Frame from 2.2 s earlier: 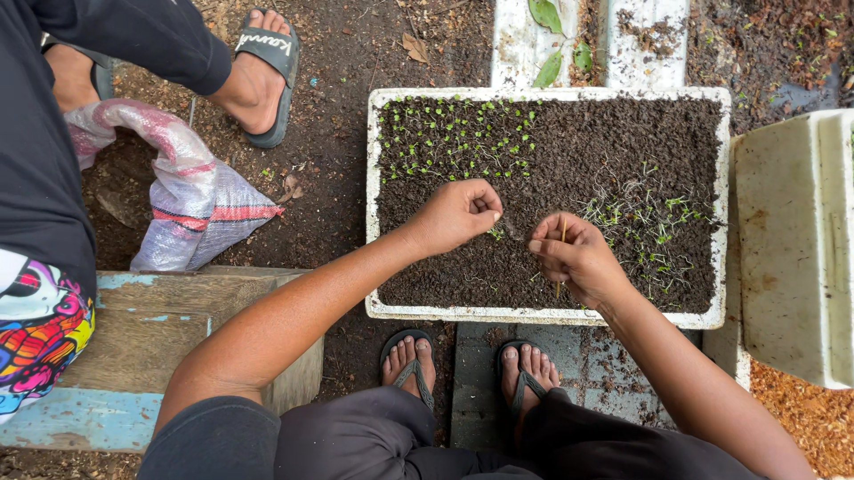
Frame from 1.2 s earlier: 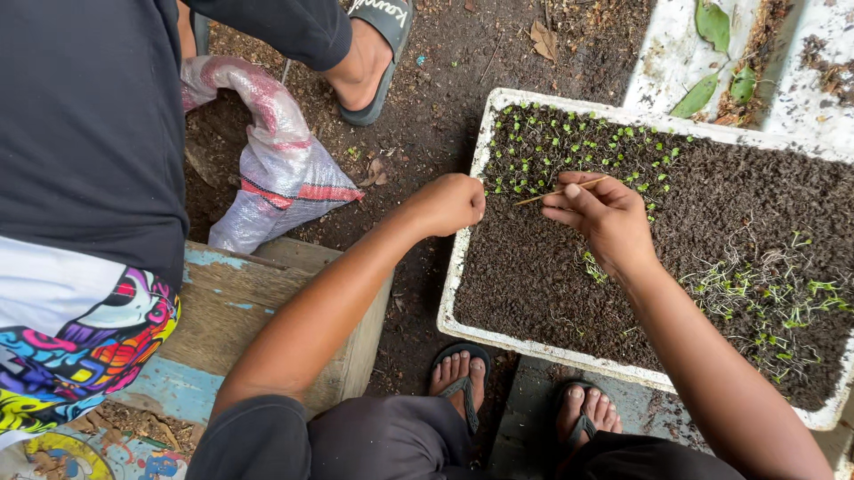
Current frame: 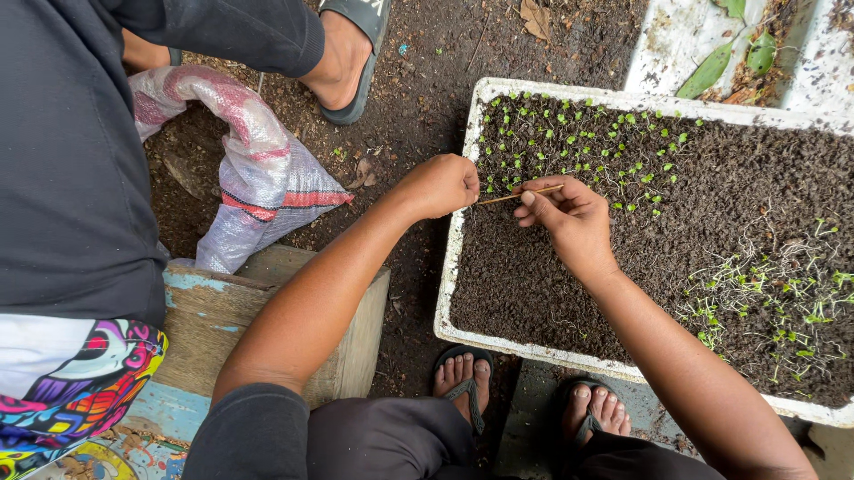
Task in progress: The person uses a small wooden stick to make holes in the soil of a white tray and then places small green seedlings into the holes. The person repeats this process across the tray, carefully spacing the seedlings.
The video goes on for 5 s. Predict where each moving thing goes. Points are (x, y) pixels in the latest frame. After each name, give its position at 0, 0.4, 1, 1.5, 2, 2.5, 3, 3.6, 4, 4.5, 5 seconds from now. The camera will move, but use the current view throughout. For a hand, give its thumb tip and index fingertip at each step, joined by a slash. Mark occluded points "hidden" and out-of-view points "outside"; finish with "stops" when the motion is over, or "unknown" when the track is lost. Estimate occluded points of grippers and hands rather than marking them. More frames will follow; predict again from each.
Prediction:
thin wooden stick: (518, 196) (512, 198) (526, 202) (727, 275) (717, 296) (765, 299) (706, 323) (708, 300) (725, 298) (652, 253) (553, 194)
small clump of green seedlings: (593, 266) (593, 266) (593, 266) (593, 266) (593, 266) (669, 314) (622, 293) (636, 279) (661, 275) (603, 269) hidden
left hand: (473, 191)/(475, 192) (473, 194)/(473, 194) (477, 158)/(462, 170) (567, 249)/(565, 253) (593, 261)/(588, 261) (620, 290)/(620, 288) (635, 305)/(634, 299) (624, 302)/(633, 291) (586, 268)/(596, 261) (474, 181)/(498, 146) (485, 197)/(520, 180)
right hand: (525, 195)/(524, 187) (517, 199)/(515, 193) (532, 203)/(535, 198) (736, 273)/(732, 270) (732, 293)/(729, 280) (752, 302)/(742, 289) (663, 329)/(663, 309) (665, 300)/(667, 294) (675, 295)/(681, 293) (621, 269)/(624, 259) (565, 195)/(558, 186)

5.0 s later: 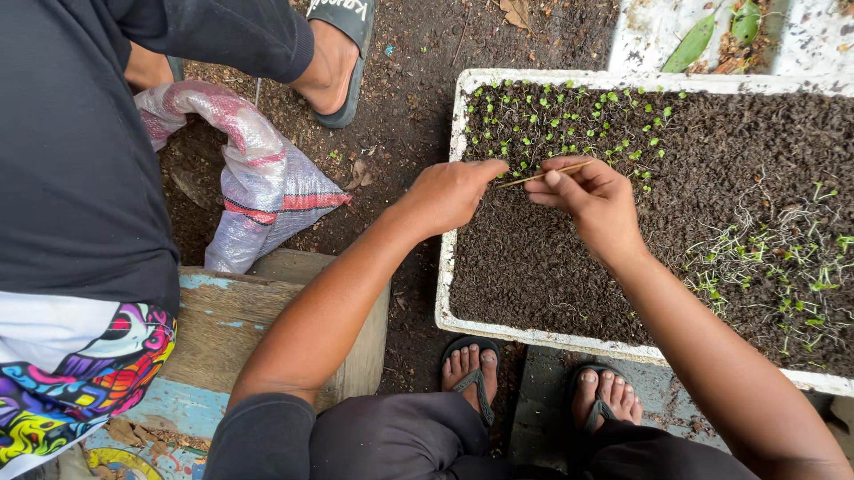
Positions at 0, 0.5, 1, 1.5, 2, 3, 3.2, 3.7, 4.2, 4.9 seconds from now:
thin wooden stick: (540, 176) (519, 183) (520, 182) (509, 193) (590, 197) (649, 251) (645, 250) (646, 229) (577, 174) (544, 173)
left hand: (475, 185)/(508, 166) (473, 176)/(502, 158) (475, 176)/(503, 160) (475, 174)/(500, 161) (490, 163)/(485, 158) (593, 269)/(588, 245) (591, 266)/(587, 243) (538, 220)/(540, 216) (491, 186)/(496, 187) (492, 181)/(497, 193)
right hand: (552, 176)/(545, 168) (523, 188)/(520, 180) (526, 185)/(523, 177) (515, 193)/(509, 191) (595, 197)/(594, 194) (659, 253)/(657, 242) (654, 249)/(652, 239) (658, 228)/(657, 218) (587, 171)/(587, 161) (549, 167)/(549, 160)

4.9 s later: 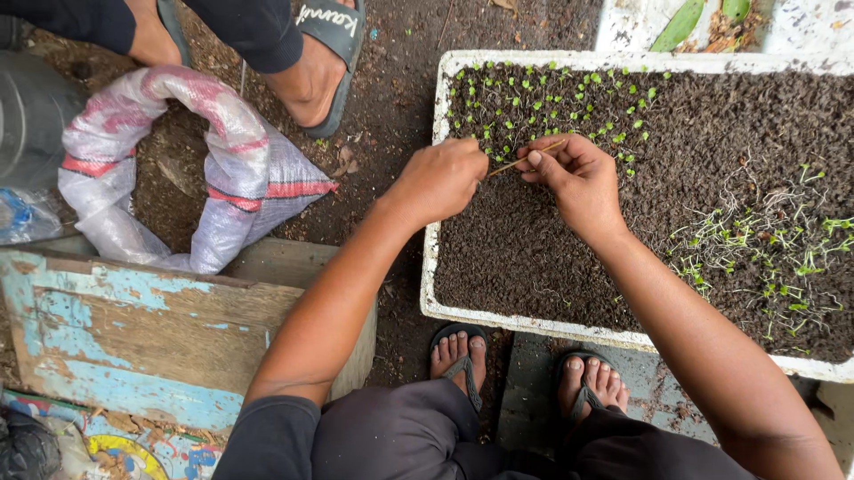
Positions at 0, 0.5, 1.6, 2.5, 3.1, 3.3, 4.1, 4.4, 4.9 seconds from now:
thin wooden stick: (526, 157) (520, 160) (505, 174) (736, 252) (713, 239) (651, 197) (543, 159) (544, 159) (534, 164)
small green seedling: hidden hidden hidden (592, 231) (572, 211) (554, 202) (498, 174) stops
left hand: (473, 165)/(479, 179) (479, 164)/(482, 174) (465, 137)/(477, 134) (578, 223)/(587, 222) (559, 201)/(557, 210) (481, 167)/(481, 164) (491, 161)/(493, 172) stops
right hand: (531, 151)/(531, 144) (524, 157)/(523, 150) (514, 173)/(516, 174) (751, 256)/(752, 247) (730, 237)/(728, 229) (669, 192)/(669, 182) (549, 157)/(550, 148) (553, 154)/(553, 147) (541, 161)/(539, 156)

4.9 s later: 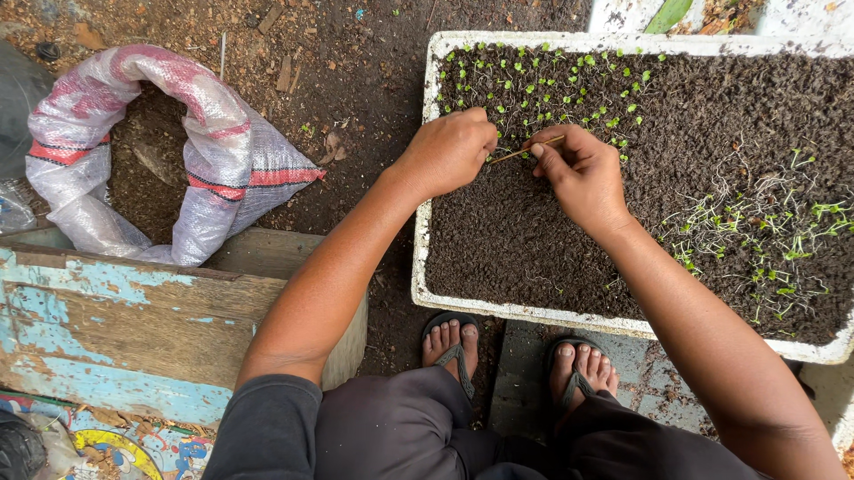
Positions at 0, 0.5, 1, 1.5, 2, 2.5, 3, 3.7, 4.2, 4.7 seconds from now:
thin wooden stick: (526, 149) (567, 158) (797, 266) (764, 271) (649, 238) hidden hidden (651, 251) (636, 216) (621, 180)
small green seedling: hidden hidden (650, 271) (650, 257) (619, 238) (666, 215) (575, 238) (563, 228) (489, 137) hidden
left hand: (484, 145)/(487, 152) (463, 87)/(457, 94) (575, 188)/(575, 196) (627, 245)/(627, 253) (590, 245)/(596, 246) (547, 247)/(567, 222) (563, 231)/(569, 237) (546, 216)/(557, 217) (476, 130)/(485, 130) (493, 159)/(500, 167)
right hand: (533, 146)/(531, 141) (580, 156)/(583, 153) (819, 267)/(824, 264) (781, 268)/(778, 261) (618, 249)/(610, 234) (660, 222)/(655, 212) (584, 238)/(584, 228) (600, 237)/(600, 232) (635, 192)/(621, 166) (626, 156)/(615, 117)

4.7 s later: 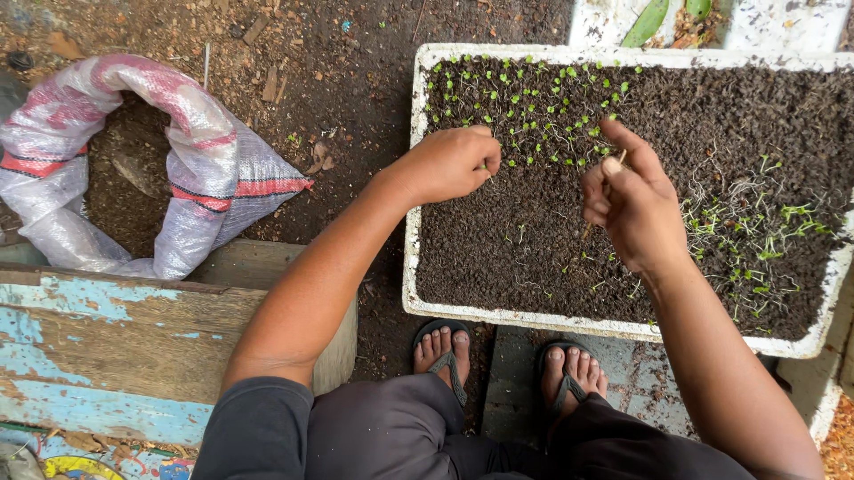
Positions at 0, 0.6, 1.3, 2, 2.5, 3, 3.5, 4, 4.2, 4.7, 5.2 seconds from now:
thin wooden stick: (607, 187) (542, 164) (539, 167) (514, 173) (580, 214) (567, 230) (576, 219) (562, 161) (556, 158) (556, 155) (545, 160)
small green seedling: (520, 232) (520, 232) (520, 232) (520, 232) (520, 232) (521, 237) (501, 179) hidden hidden hidden hidden
left hand: (482, 167)/(489, 175) (484, 161)/(488, 168) (491, 157)/(492, 166) (484, 134)/(499, 133) (513, 208)/(523, 212) (516, 225)/(522, 232) (494, 173)/(495, 182) (501, 173)/(503, 180) (504, 164)/(503, 172) stops
right hand: (611, 163)/(599, 126) (556, 164)/(553, 148) (552, 163)/(547, 154) (526, 173)/(521, 167) (599, 207)/(592, 199) (584, 221)/(580, 218) (592, 211)/(583, 207) (567, 158)/(569, 148) (564, 154)/(563, 145) (563, 151)/(563, 142) (549, 157)/(548, 150)

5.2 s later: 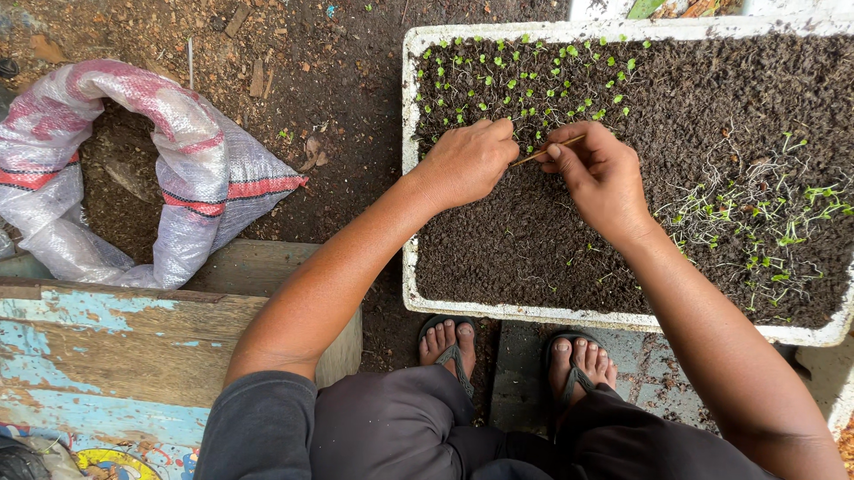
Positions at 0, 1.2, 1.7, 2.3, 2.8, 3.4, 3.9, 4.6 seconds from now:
thin wooden stick: (547, 151) (573, 214) (588, 199) (575, 147) (576, 151) (560, 158) (613, 164) (748, 256)
small green seedling: hidden (519, 231) hidden hidden (524, 169) (525, 175) (525, 175) hidden
left hand: (508, 156)/(503, 164) (507, 228)/(512, 221) (515, 214)/(519, 221) (512, 153)/(516, 168) (512, 154)/(516, 162) (502, 134)/(501, 138) (511, 145)/(508, 149) (591, 243)/(592, 247)
right hand: (551, 148)/(550, 140) (583, 210)/(583, 202) (600, 193)/(601, 187) (582, 139)/(585, 134) (583, 142)/(583, 137) (567, 156)/(567, 154) (615, 164)/(622, 161) (763, 261)/(767, 255)

